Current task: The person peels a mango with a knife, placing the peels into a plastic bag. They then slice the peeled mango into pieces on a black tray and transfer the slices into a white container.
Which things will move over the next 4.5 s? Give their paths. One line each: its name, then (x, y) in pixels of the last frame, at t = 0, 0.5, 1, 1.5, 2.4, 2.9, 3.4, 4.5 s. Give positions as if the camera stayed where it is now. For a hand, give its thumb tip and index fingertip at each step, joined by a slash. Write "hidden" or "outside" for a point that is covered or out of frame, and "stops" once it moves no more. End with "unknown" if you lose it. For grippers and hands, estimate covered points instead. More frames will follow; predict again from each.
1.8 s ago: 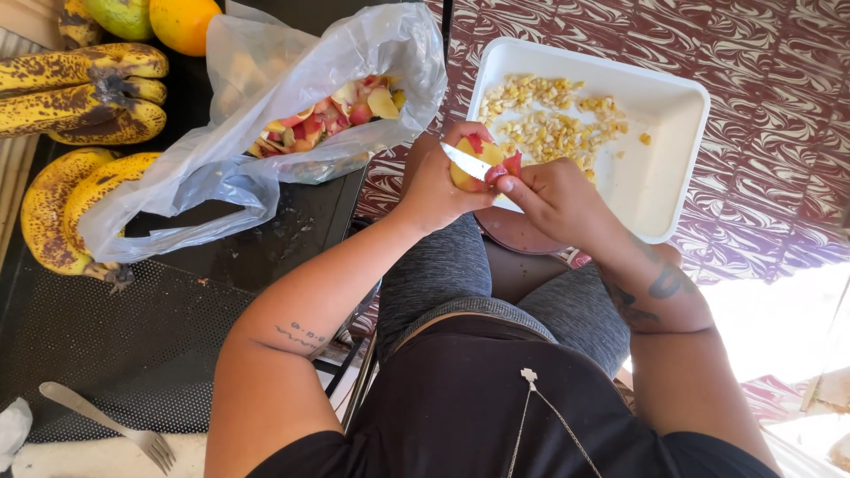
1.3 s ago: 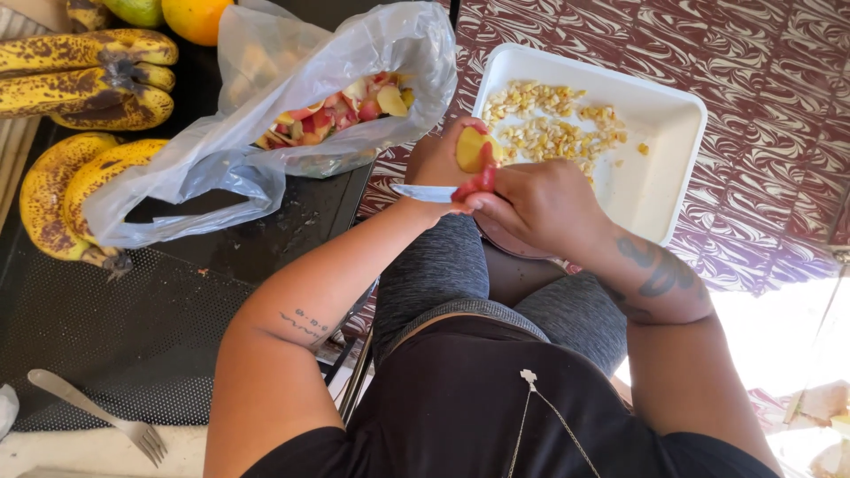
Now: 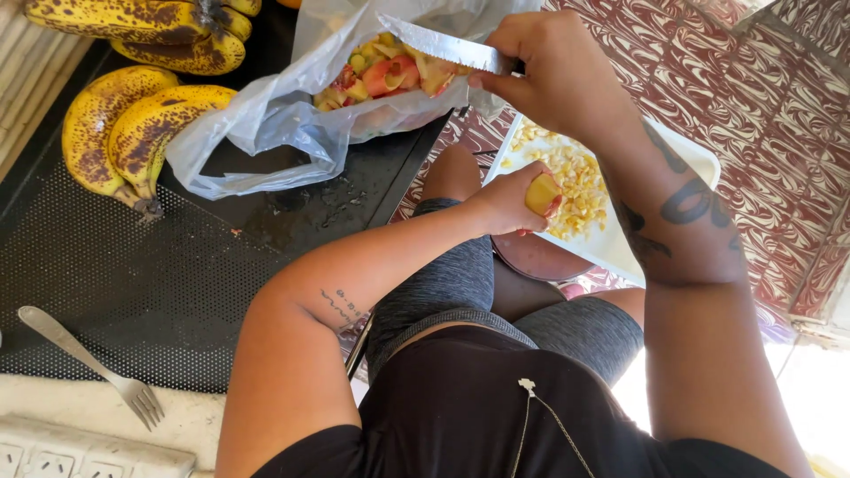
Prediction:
kitchen knife with dark handle: (465, 52) (449, 82) (461, 83) (621, 159) (553, 206) (550, 213) (538, 224) (481, 117)
round yellow-fleshed fruit: (542, 194) (540, 194) (541, 193) (545, 201) (551, 228) (551, 228) (550, 207) (545, 215)
left hand: (543, 231)/(549, 190) (542, 230)/(548, 186) (540, 227)/(550, 183) (552, 232)/(570, 177) (559, 242)/(593, 204) (557, 245)/(586, 204) (549, 240)/(574, 190) (542, 246)/(554, 190)
right hand: (471, 80)/(512, 77) (488, 96)/(489, 102) (487, 115)/(475, 86) (621, 188)/(616, 192) (542, 257)/(575, 224) (544, 258)/(591, 243) (550, 239)/(582, 237) (475, 113)/(540, 95)

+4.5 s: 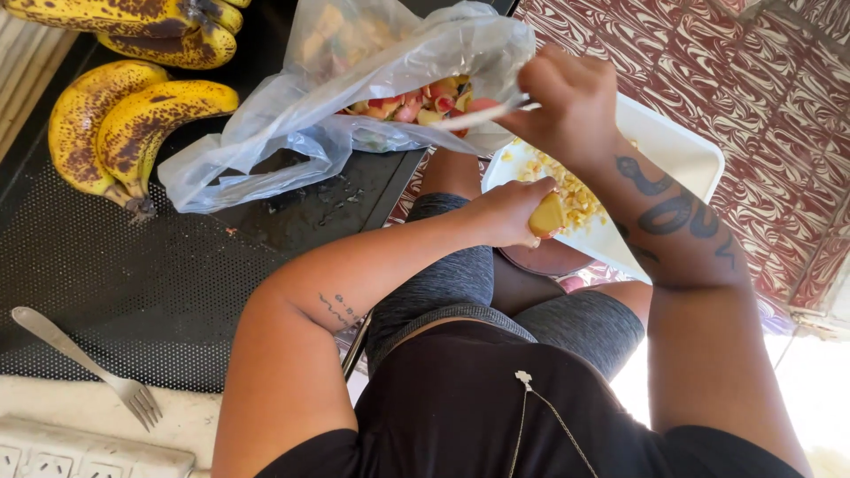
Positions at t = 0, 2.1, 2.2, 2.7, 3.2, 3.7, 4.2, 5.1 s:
kitchen knife with dark handle: (481, 116) (732, 93) (715, 121) (576, 187) (548, 209) (600, 192) (553, 202) (528, 213)
round yellow-fleshed fruit: (546, 214) (542, 201) (538, 191) (559, 199) (525, 204) (542, 211) (534, 215) (534, 207)
left hand: (542, 246)/(555, 189) (550, 237)/(564, 171) (549, 237)/(558, 166) (563, 234)/(568, 174) (527, 174)/(538, 173) (536, 256)/(564, 199) (530, 252)/(563, 196) (533, 252)/(557, 201)
right hand: (475, 112)/(542, 94) (681, 97)/(726, 43) (665, 164)/(698, 130) (536, 229)/(564, 211) (526, 224)/(560, 184) (565, 248)/(591, 220) (531, 243)/(573, 239) (536, 238)/(564, 235)

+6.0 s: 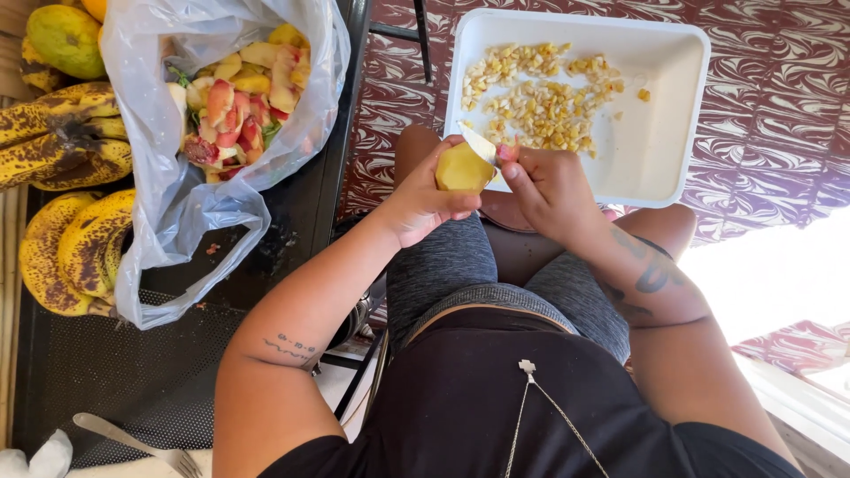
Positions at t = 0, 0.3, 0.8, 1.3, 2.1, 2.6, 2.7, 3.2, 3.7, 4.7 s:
kitchen knife with dark handle: (485, 149) (468, 152) (434, 158) (420, 180) (243, 90) (430, 84) (539, 106) (511, 173) (397, 250) (245, 277)
round yellow-fleshed fruit: (464, 169) (449, 164) (440, 161) (432, 153) (424, 139) (433, 137) (433, 141) (414, 215) (314, 279) (252, 298)
left hand: (483, 210)/(476, 149) (419, 125)/(466, 132) (417, 131)/(446, 128) (405, 132)/(431, 129) (399, 112)/(423, 125) (409, 114)/(447, 111) (409, 114)/(440, 112) (453, 243)/(410, 172) (272, 262)/(351, 263) (278, 311)/(228, 272)
right hand: (505, 159)/(531, 193) (472, 184)/(512, 181) (438, 192)/(487, 177) (430, 189)/(469, 173) (228, 63)/(313, 56) (440, 126)/(458, 125) (531, 129)/(510, 129) (511, 211)/(511, 200) (366, 307)/(349, 242) (250, 302)/(282, 302)

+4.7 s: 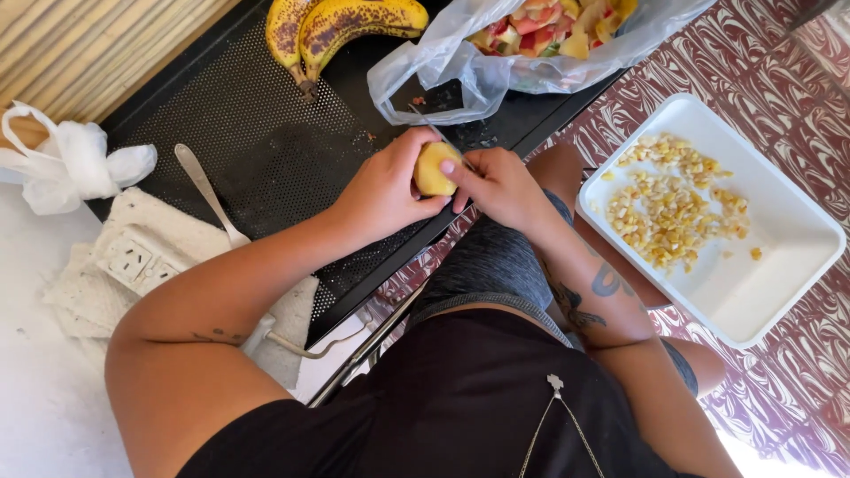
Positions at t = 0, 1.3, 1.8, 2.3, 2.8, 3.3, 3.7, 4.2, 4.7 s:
kitchen knife with dark handle: (452, 147) (466, 136) (471, 138) (468, 139) (494, 132) (507, 118) (518, 107) (487, 168) (469, 168)
round yellow-fleshed fruit: (437, 169) (447, 162) (443, 160) (450, 165) (449, 168) (455, 181) (455, 182) (455, 168) (452, 166)
translucent plastic bag of peels: (525, 42) (525, 42) (525, 42) (525, 42) (525, 42) (512, 50) (493, 69) stops
left hand: (443, 196)/(439, 134) (454, 189)/(436, 154) (451, 185)/(433, 146) (448, 182)/(455, 154) (454, 189)/(453, 161) (448, 204)/(455, 173) (443, 210)/(457, 175) (454, 195)/(454, 158) (453, 191)/(454, 156)
right hand: (442, 170)/(451, 191) (461, 183)/(457, 144) (464, 182)/(467, 156) (459, 183)/(462, 150) (505, 181)/(508, 162) (534, 110)/(505, 85) (530, 144)/(559, 144) (549, 264)/(511, 192) (526, 260)/(491, 193)

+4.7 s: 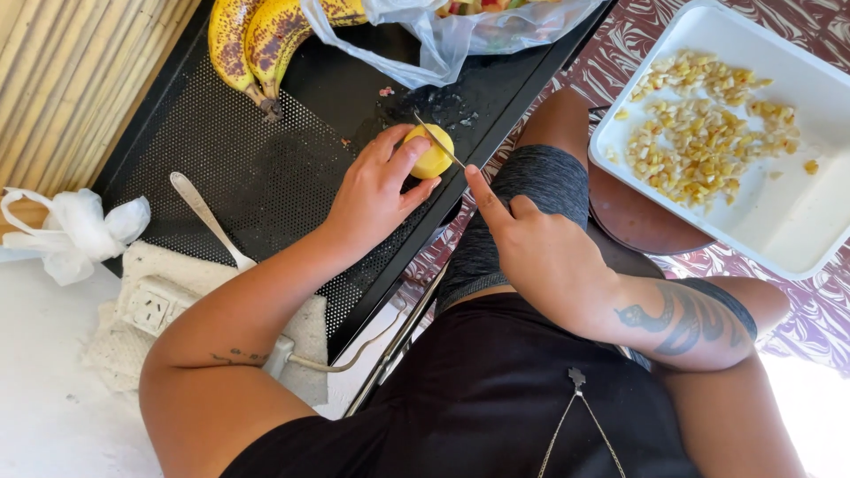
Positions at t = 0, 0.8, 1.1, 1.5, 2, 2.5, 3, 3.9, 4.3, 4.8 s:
kitchen knife with dark handle: (446, 150) (430, 141) (438, 148) (438, 157) (431, 142) (429, 138) (410, 137) (418, 167) (434, 155) (435, 154)
round yellow-fleshed fruit: (428, 151) (420, 144) (423, 144) (411, 141) (399, 161) (414, 163) (399, 157) (410, 162) (422, 154) (427, 152)
left hand: (436, 177)/(426, 141) (423, 168)/(417, 140) (425, 168)/(418, 138) (424, 158)/(414, 132) (408, 201)/(393, 139) (401, 185)/(409, 156) (406, 177)/(389, 148) (435, 174)/(399, 150) (434, 171)/(415, 145) (432, 169)/(419, 148)
right hand: (526, 235)/(474, 172) (484, 213)/(447, 158) (494, 223)/(455, 163) (465, 219)/(446, 172) (490, 198)/(452, 157) (482, 198)/(448, 152) (465, 193)/(438, 155) (483, 238)/(445, 195) (490, 234)/(461, 183) (493, 228)/(458, 180)

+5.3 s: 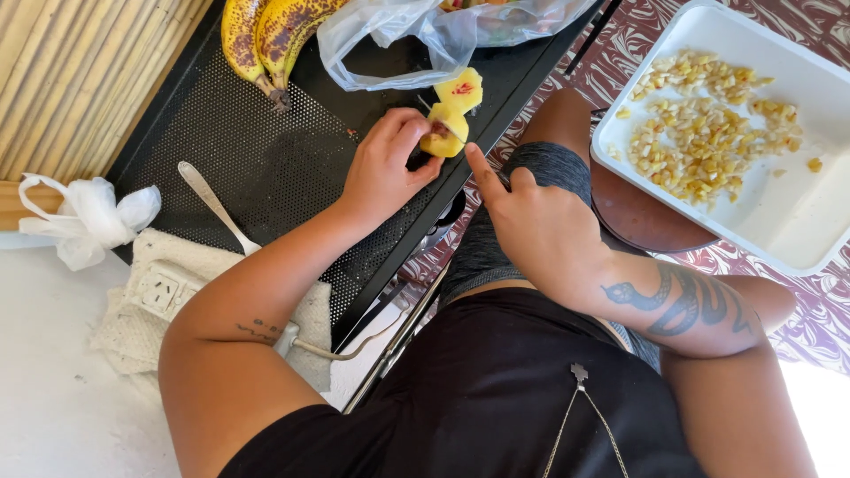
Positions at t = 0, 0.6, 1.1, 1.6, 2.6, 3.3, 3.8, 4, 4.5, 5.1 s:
kitchen knife with dark handle: (449, 129) (449, 130) (448, 129) (435, 116) (435, 108) (451, 122) (452, 131) (459, 119) (443, 118) (417, 126)
round yellow-fleshed fruit: (442, 134) (426, 121) (429, 120) (422, 115) (427, 120) (434, 124) (412, 117) (405, 129) (402, 144) (415, 127)
left hand: (435, 151)/(427, 133) (434, 146)/(412, 115) (434, 137)/(428, 123) (424, 135)/(421, 116) (433, 142)/(429, 118) (435, 144)/(431, 122) (421, 146)/(411, 97) (409, 157)/(409, 104) (417, 173)/(419, 122) (422, 145)/(412, 108)
right hand: (502, 197)/(473, 153) (504, 193)/(469, 148) (502, 188)/(470, 146) (508, 175)/(453, 128) (499, 183)/(453, 119) (518, 176)/(476, 135) (526, 186)/(473, 140) (523, 175)/(482, 131) (494, 180)/(467, 137) (487, 197)/(446, 149)

